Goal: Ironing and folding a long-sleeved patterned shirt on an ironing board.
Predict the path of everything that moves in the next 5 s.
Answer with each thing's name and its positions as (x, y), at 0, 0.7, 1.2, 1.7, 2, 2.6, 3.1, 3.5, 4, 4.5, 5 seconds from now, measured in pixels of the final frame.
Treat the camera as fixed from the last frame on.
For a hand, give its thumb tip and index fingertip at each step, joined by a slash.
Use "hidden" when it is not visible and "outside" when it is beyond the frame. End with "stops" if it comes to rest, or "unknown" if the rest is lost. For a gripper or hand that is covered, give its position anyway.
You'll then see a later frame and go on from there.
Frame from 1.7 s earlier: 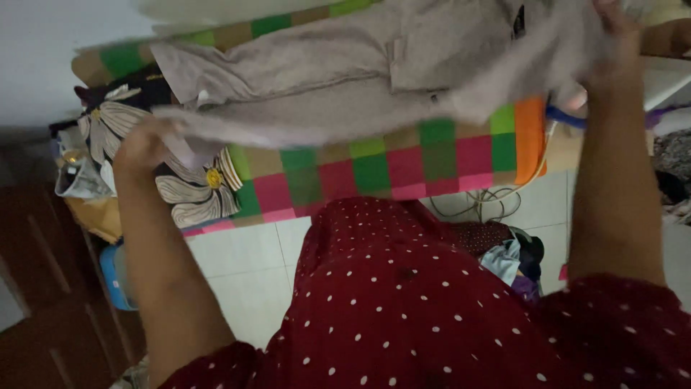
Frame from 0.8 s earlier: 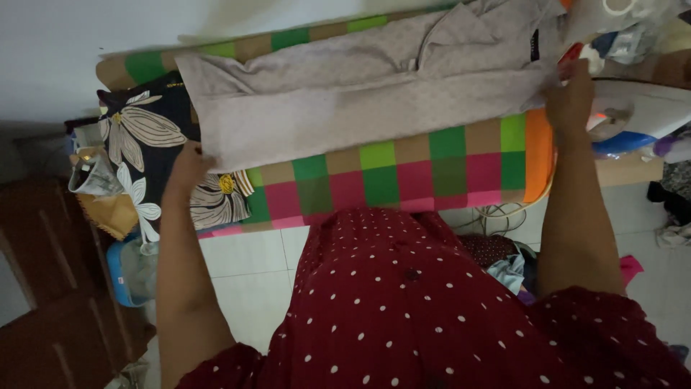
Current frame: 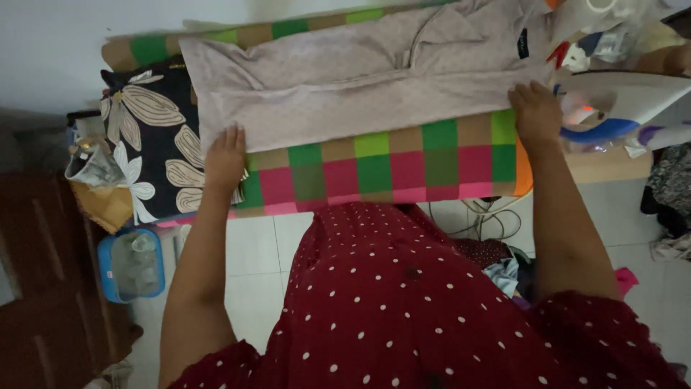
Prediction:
pale mauve patterned shirt: (373, 81) (369, 138) (364, 145) (367, 149) (371, 158) (355, 157) (358, 144) (368, 142) (377, 141) (365, 131) (375, 139)
left hand: (240, 149)/(239, 128) (239, 196)/(235, 194) (235, 150)/(235, 150) (223, 145)/(221, 148) (217, 170)/(214, 176) (431, 155)/(438, 139) (310, 137)/(310, 131) (240, 139)/(234, 142) (240, 119)/(239, 120) (295, 132)/(284, 130) (341, 111)/(339, 102)
right hand: (517, 102)/(512, 93) (516, 155)/(517, 146) (496, 88)/(501, 89) (510, 62)/(508, 59) (506, 167)/(508, 161) (492, 154)/(507, 143) (502, 129)/(510, 122) (508, 117)/(522, 123) (551, 84)/(555, 87) (563, 50)/(546, 47) (500, 53)/(502, 39)

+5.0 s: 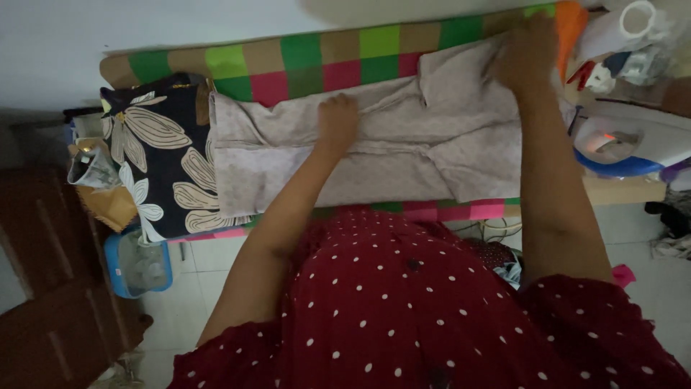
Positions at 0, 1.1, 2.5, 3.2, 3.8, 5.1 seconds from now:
pale mauve patterned shirt: (389, 140) (365, 123) (373, 128) (370, 172) (385, 194) (376, 184)
left hand: (352, 115)/(348, 106) (160, 61)/(159, 57) (238, 73)/(236, 63) (253, 229)/(248, 225) (246, 255)/(242, 249) (365, 189)/(364, 189)
right hand: (514, 41)/(514, 28) (530, 36)/(528, 31) (520, 50)/(519, 42) (483, 193)/(492, 178) (500, 256)/(503, 248) (513, 175)/(513, 174)

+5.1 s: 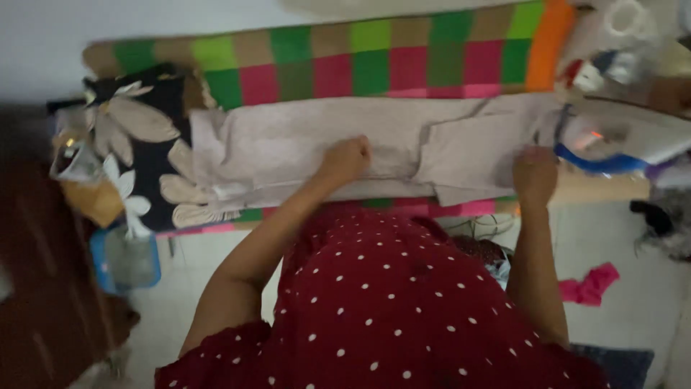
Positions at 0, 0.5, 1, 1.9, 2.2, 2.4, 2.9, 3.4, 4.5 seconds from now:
pale mauve patterned shirt: (378, 149) (357, 148) (362, 152) (370, 104) (373, 101) (371, 103) (379, 104) (386, 116) (421, 134)
left hand: (365, 152)/(364, 152) (220, 114)/(205, 106) (242, 125)/(238, 117) (289, 152)/(262, 125) (261, 165)/(261, 170) (265, 142)/(272, 145) (394, 141)/(385, 110) (355, 168)/(362, 155) (356, 104)/(352, 103)
right hand: (521, 155)/(522, 154) (544, 121)/(559, 107) (551, 116)/(554, 118) (464, 108)/(493, 77) (475, 107)/(508, 81) (473, 105)/(506, 78) (490, 97)/(441, 83) (444, 115)/(445, 113) (469, 78)/(473, 76)

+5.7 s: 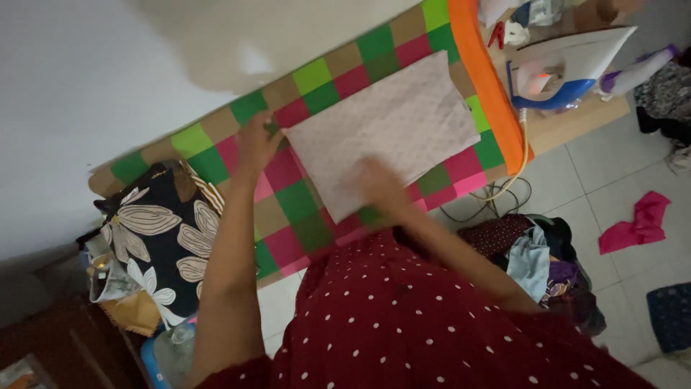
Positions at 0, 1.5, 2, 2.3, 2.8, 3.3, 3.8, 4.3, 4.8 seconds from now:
pale mauve patterned shirt: (383, 130) (395, 98) (395, 98) (395, 98) (395, 98) (408, 123) (360, 107) (330, 98) (364, 99)
white and blue iron: (559, 73) (346, 81) (383, 176) (344, 111) (488, 104) (515, 156) (525, 158) (530, 144) (493, 99)
left hand: (289, 137)/(277, 116) (367, 185)/(363, 190) (321, 145)/(319, 151) (345, 125)/(324, 105) (355, 131)/(337, 107) (356, 139)/(349, 127) (295, 94)/(295, 78) (417, 152)/(418, 124) (345, 118)/(344, 104)
right hand: (361, 186)/(352, 178) (361, 72)/(374, 49) (403, 200)/(393, 174) (375, 131)/(386, 105) (496, 91)/(526, 82) (513, 136)/(542, 133) (511, 136)/(534, 133) (515, 134)/(543, 124) (476, 121)/(503, 107)

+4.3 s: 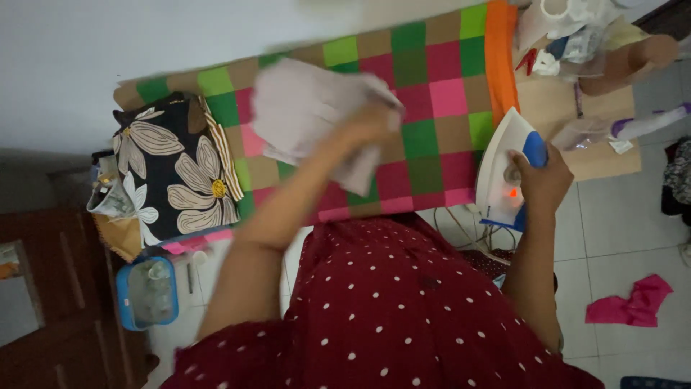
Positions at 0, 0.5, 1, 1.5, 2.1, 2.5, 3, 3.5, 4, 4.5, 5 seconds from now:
pale mauve patterned shirt: (322, 117) (357, 117) (357, 124) (357, 124) (357, 124) (357, 124) (357, 124) (357, 124) (357, 124) (357, 124) (356, 190)
white and blue iron: (514, 171) (481, 150) (412, 134) (433, 144) (399, 126) (421, 167) (383, 162) (423, 194) (380, 143) (465, 151) (499, 214)
left hand: (414, 166)/(417, 138) (346, 127)/(346, 114) (317, 126)/(298, 109) (327, 104)/(323, 76) (328, 104)/(327, 77) (331, 103)/(329, 77) (334, 105)/(336, 78) (326, 91)/(325, 63) (329, 100)/(333, 75) (333, 100)/(331, 71) (304, 189)/(303, 181)
right hand: (512, 153)/(541, 144) (472, 139)/(500, 127) (404, 133)/(429, 108) (427, 128)/(451, 118) (389, 128)/(398, 97) (407, 173)/(418, 143) (360, 168)/(367, 142) (405, 204)/(405, 180) (367, 143)/(382, 113) (457, 136)/(487, 131) (437, 151)/(450, 137)

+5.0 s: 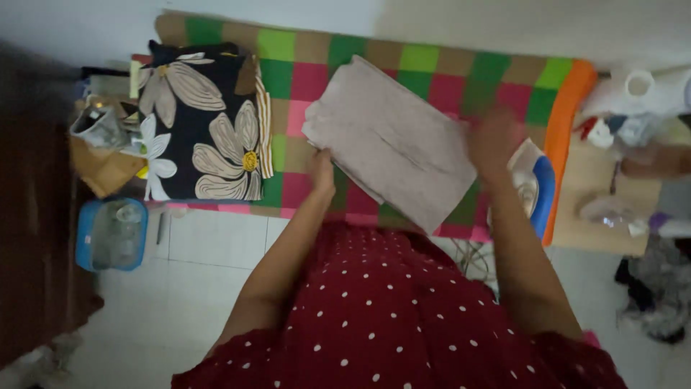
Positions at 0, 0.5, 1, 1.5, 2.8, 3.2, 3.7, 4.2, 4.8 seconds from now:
pale mauve patterned shirt: (391, 143) (354, 159) (206, 331) (238, 178) (189, 153) (189, 153) hidden hidden hidden
white and blue iron: (529, 192) (529, 192) (529, 192) (529, 192) (464, 163) (490, 121) (540, 99) (544, 102) (547, 94)
left hand: (327, 147)/(325, 140) (313, 145)/(308, 136) (207, 189)/(195, 172) (209, 113)/(210, 97) (324, 152)/(305, 124) (426, 162)/(424, 130) stops
right hand: (469, 126)/(485, 113) (370, 111)/(380, 106) (384, 193)/(388, 174) (302, 131)/(305, 126) (476, 160)/(484, 160) (484, 153)/(500, 147) (506, 135)/(529, 129) (507, 131)/(528, 127) (509, 129)/(531, 125)

